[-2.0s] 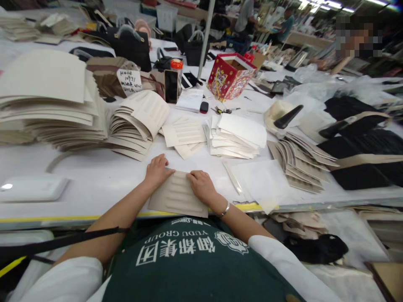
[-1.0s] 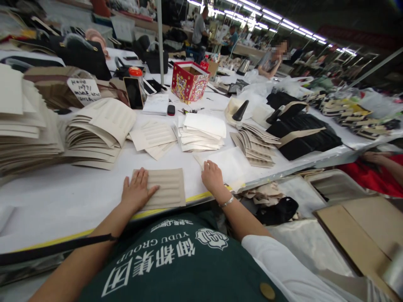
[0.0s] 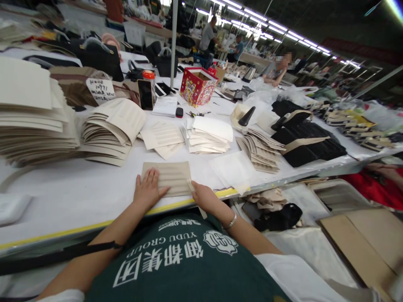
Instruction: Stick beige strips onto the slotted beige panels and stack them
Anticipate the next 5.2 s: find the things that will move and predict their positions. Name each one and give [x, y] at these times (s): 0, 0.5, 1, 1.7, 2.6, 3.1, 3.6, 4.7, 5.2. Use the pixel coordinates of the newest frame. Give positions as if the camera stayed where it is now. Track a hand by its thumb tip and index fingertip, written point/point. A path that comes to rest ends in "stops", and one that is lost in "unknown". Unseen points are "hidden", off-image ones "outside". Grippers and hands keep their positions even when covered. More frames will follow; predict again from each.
slotted beige panel: [167, 180] [169, 182] [168, 184] [170, 186] [166, 180] [149, 188] [148, 189] hidden [153, 186]
flat cream scraper tool: [196, 198] [194, 199] [160, 187] [162, 213] [195, 193] [188, 182] [170, 179] [181, 188] [161, 178]
left hand: [167, 185]/[157, 171] [148, 180]/[151, 172] [145, 182]/[149, 174] [147, 183]/[149, 174] [167, 179]/[163, 167] [160, 204]/[165, 194] [156, 195]/[147, 177] unknown
right hand: [195, 190]/[191, 182] [196, 203]/[191, 192] [156, 178]/[157, 165] [158, 205]/[157, 188] [192, 189]/[194, 181] [187, 183]/[186, 182] [173, 184]/[166, 175] [186, 193]/[180, 183] [164, 183]/[161, 168]

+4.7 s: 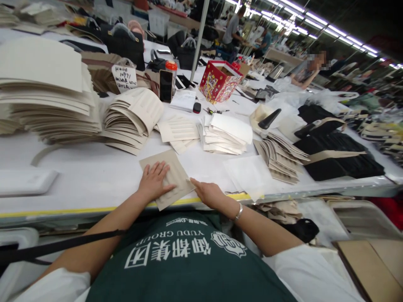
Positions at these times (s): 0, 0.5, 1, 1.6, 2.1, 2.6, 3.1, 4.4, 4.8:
slotted beige panel: hidden [165, 178] [167, 177] [169, 176] [171, 176] [171, 175] [173, 174] stops
flat cream scraper tool: [192, 185] [174, 171] [190, 179] [182, 178] [188, 182] [182, 180] [179, 180] [188, 202] [163, 184]
right hand: [197, 190]/[192, 179] [177, 176]/[174, 161] [192, 184]/[188, 173] [186, 184]/[182, 173] [190, 188]/[186, 178] [186, 186]/[181, 175] [182, 187]/[178, 176] [188, 201]/[181, 193] [173, 196]/[164, 183]

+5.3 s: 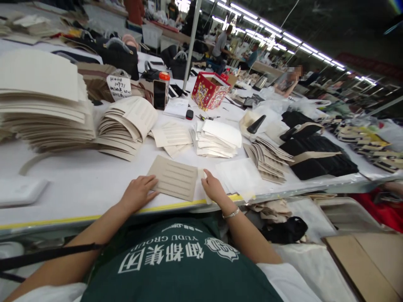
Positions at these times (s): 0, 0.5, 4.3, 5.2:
flat cream scraper tool: [205, 184] [206, 204] [214, 174] [214, 174]
left hand: [157, 192]/[158, 182] [163, 195]/[162, 187] [156, 175]/[153, 178] [159, 145]/[164, 140]
right hand: [204, 179]/[205, 170] [211, 197]/[207, 188] unknown

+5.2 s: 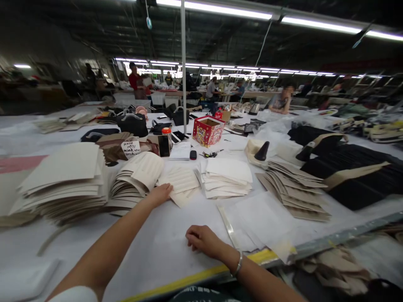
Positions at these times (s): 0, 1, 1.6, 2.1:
slotted beige panel: [178, 180] [180, 233] [184, 232] [183, 235]
left hand: [168, 196]/[172, 188] [159, 265]/[169, 256] [167, 260]/[169, 243] [161, 252]/[161, 237]
right hand: [188, 237]/[187, 241] [189, 257]/[185, 241] [209, 206]/[207, 198] [215, 172]/[214, 174]

